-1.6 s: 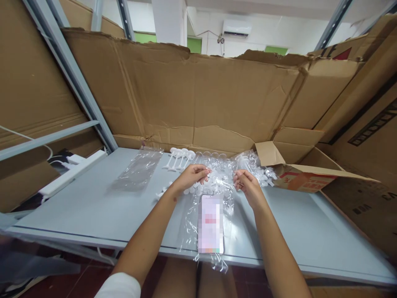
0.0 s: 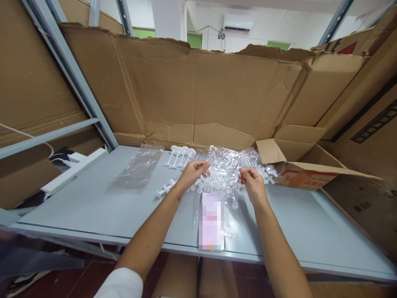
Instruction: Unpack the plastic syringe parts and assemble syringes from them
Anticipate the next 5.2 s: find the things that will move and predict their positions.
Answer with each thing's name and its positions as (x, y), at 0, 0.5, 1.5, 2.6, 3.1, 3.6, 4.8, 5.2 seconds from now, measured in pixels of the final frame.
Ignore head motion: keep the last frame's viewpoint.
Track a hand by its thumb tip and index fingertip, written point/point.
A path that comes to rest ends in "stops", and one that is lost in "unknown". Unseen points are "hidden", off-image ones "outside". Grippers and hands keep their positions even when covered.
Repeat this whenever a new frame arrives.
clear plastic bag: (222, 180) (231, 172) (226, 155) (152, 147) (139, 166) stops
clear syringe barrel: (174, 185) (174, 185) (174, 185) (174, 185) (174, 185) (174, 185) (227, 175) (232, 173)
white syringe plunger with collar: (165, 190) (165, 190) (165, 190) (165, 190) (165, 190) (165, 190) (238, 160) (250, 170)
white syringe end cap: hidden hidden (187, 177) (187, 177) (187, 177) (187, 177) (220, 184) (220, 175)
left hand: (210, 166)/(211, 169) (215, 176)/(214, 180) (211, 167)/(211, 175) (137, 158)/(140, 160) (124, 169)/(121, 168) (130, 164)/(128, 158) (213, 165)/(220, 155) (219, 180)/(218, 176)
right hand: (241, 169)/(241, 173) (253, 166)/(250, 168) (241, 170)/(237, 173) (236, 173)/(232, 171) (235, 173)/(232, 173) (234, 174)/(231, 174) (229, 181)/(223, 173) (233, 175)/(229, 171)

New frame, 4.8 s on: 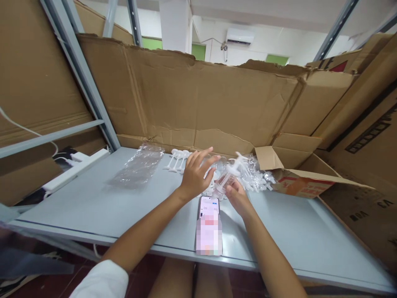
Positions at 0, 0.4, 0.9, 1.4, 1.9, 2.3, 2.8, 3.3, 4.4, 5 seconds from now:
white syringe plunger with collar: (236, 165) (248, 176) (241, 178) (243, 179) (243, 176) (244, 176) (243, 177) (244, 178) (246, 181) (249, 177)
white syringe end cap: (218, 189) (219, 179) (212, 184) (214, 182) (216, 185) (215, 184) (214, 181) (215, 182) (208, 178) (190, 175)
left hand: (213, 169)/(219, 160) (218, 184)/(217, 180) (215, 187)/(206, 191) (214, 181)/(212, 183) (213, 180)/(211, 195) (218, 191)/(213, 182) (213, 183)/(212, 178) (213, 178)/(211, 189) (207, 173)/(208, 189) (188, 178)/(194, 171)
right hand: (228, 186)/(222, 178) (231, 180)/(228, 175) (224, 181)/(220, 188) (225, 181)/(224, 180) (225, 180)/(225, 182) (227, 179)/(224, 186) (224, 180)/(223, 188) (225, 179)/(224, 187) (224, 182)/(226, 179) (229, 179)/(228, 178)

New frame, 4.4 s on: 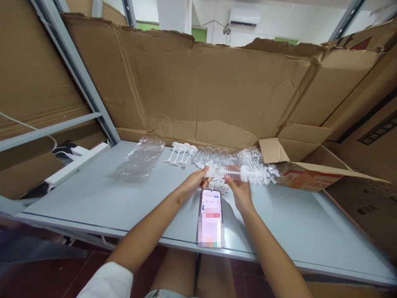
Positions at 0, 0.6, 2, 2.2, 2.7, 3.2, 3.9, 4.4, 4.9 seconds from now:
clear syringe barrel: (231, 171) (237, 171) (221, 185) (221, 185) (223, 187) (223, 187) (227, 180) stops
white syringe plunger with collar: (249, 174) (254, 170) (213, 164) (213, 165) (210, 166) (194, 157) (183, 155) (184, 143) (187, 148)
white syringe end cap: (210, 171) (192, 168) hidden hidden hidden hidden hidden hidden hidden
left hand: (209, 166)/(210, 183) (189, 171)/(196, 164) (210, 170)/(221, 172) (212, 171)/(221, 173) (209, 169)/(214, 161) (199, 159)/(194, 147) (177, 146)/(180, 136) (184, 148)/(190, 142) (181, 162)/(188, 161)
right hand: (227, 176)/(228, 172) (232, 172)/(231, 172) (222, 182)/(214, 187) (220, 182)/(216, 186) (222, 185)/(215, 185) (224, 183)/(216, 177) (228, 174)/(223, 172) (227, 176)/(223, 173) (224, 177)/(222, 174)

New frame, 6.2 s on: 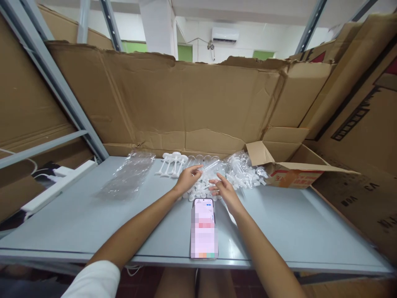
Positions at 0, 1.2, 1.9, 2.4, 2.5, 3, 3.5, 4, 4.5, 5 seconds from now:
clear syringe barrel: (207, 168) (192, 161) hidden hidden hidden hidden (192, 162) stops
clear plastic bag: (239, 168) (238, 169) (211, 173) (210, 174) (209, 173) (207, 172) (208, 180) (213, 182) (214, 182) (216, 184)
clear syringe with white plunger: hidden hidden (208, 173) (207, 174) (207, 173) (211, 177) (207, 182) stops
bunch of small white nozzles: hidden hidden (225, 193) (225, 196) (223, 196) (226, 195) (228, 198) (233, 191) stops
left hand: (201, 171)/(202, 165) (192, 165)/(192, 159) (195, 179)/(200, 170) (192, 177)/(195, 178) (187, 170)/(189, 171) (160, 160)/(161, 159) (185, 170)/(185, 173) (187, 182)/(192, 179) (192, 192)/(192, 190) (192, 195)/(197, 186)
right hand: (215, 179)/(216, 172) (240, 177)/(247, 174) (228, 179)/(225, 172) (227, 181)/(224, 174) (226, 182)/(224, 174) (227, 181)/(226, 173) (226, 184)/(225, 177) (232, 179)/(231, 174) (233, 176)/(232, 171) (235, 176)/(233, 172)

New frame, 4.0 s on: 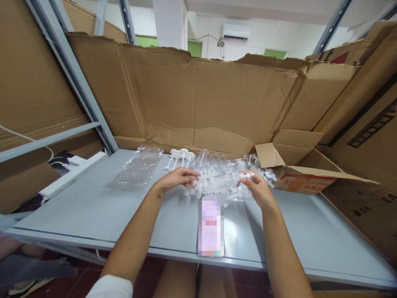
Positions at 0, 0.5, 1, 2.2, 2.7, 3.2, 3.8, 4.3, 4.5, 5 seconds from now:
clear plastic bag: (222, 181) (224, 182) (226, 183) (231, 164) (231, 165) (224, 166) (219, 167) (228, 163) (236, 164) (244, 161)
clear syringe with white plunger: (218, 181) (217, 182) (219, 184) (158, 188) (170, 192) hidden hidden (169, 192) stops
bunch of small white nozzles: (243, 192) (243, 190) (245, 191) (257, 182) (255, 183) (248, 183) (241, 177) (246, 171) (246, 173) (239, 175)
left hand: (196, 179)/(200, 177) (201, 190)/(200, 187) (201, 193)/(205, 183) (143, 200)/(142, 197) (162, 200)/(164, 194) (185, 169)/(192, 166) (200, 156)/(200, 156) (201, 159)/(200, 159) (209, 166)/(211, 168) (208, 169)/(214, 172)
right hand: (242, 179)/(241, 174) (244, 177)/(242, 172) (246, 177)/(243, 173) (269, 170)/(268, 167) (265, 170)/(263, 166) (257, 172)/(254, 166) (249, 174)/(244, 172) (243, 173)/(239, 168) (259, 168)/(254, 163) (269, 168)/(261, 155)

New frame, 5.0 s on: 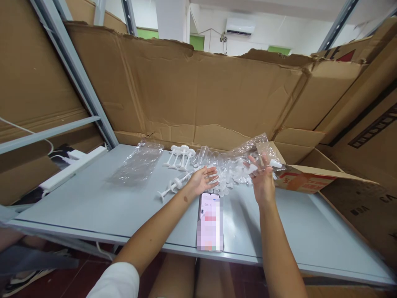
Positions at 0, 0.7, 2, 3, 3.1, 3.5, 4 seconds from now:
clear plastic bag: (245, 159) (242, 153) (239, 149) (247, 152) (243, 152) (237, 156) (222, 169)
bunch of small white nozzles: (239, 172) (228, 174) (217, 180) (217, 180) (217, 180) (217, 180) hidden
left hand: (208, 167)/(214, 169) (209, 169)/(207, 169) (208, 166)/(209, 163) (211, 164)/(203, 155) (211, 164)/(204, 154) (211, 167)/(210, 167) (212, 167)/(210, 170)
right hand: (270, 166)/(263, 153) (248, 166)/(256, 152) (240, 168)/(239, 157) (250, 166)/(243, 159) (247, 167)/(239, 161) (245, 169)/(239, 163) (237, 172)/(233, 172)

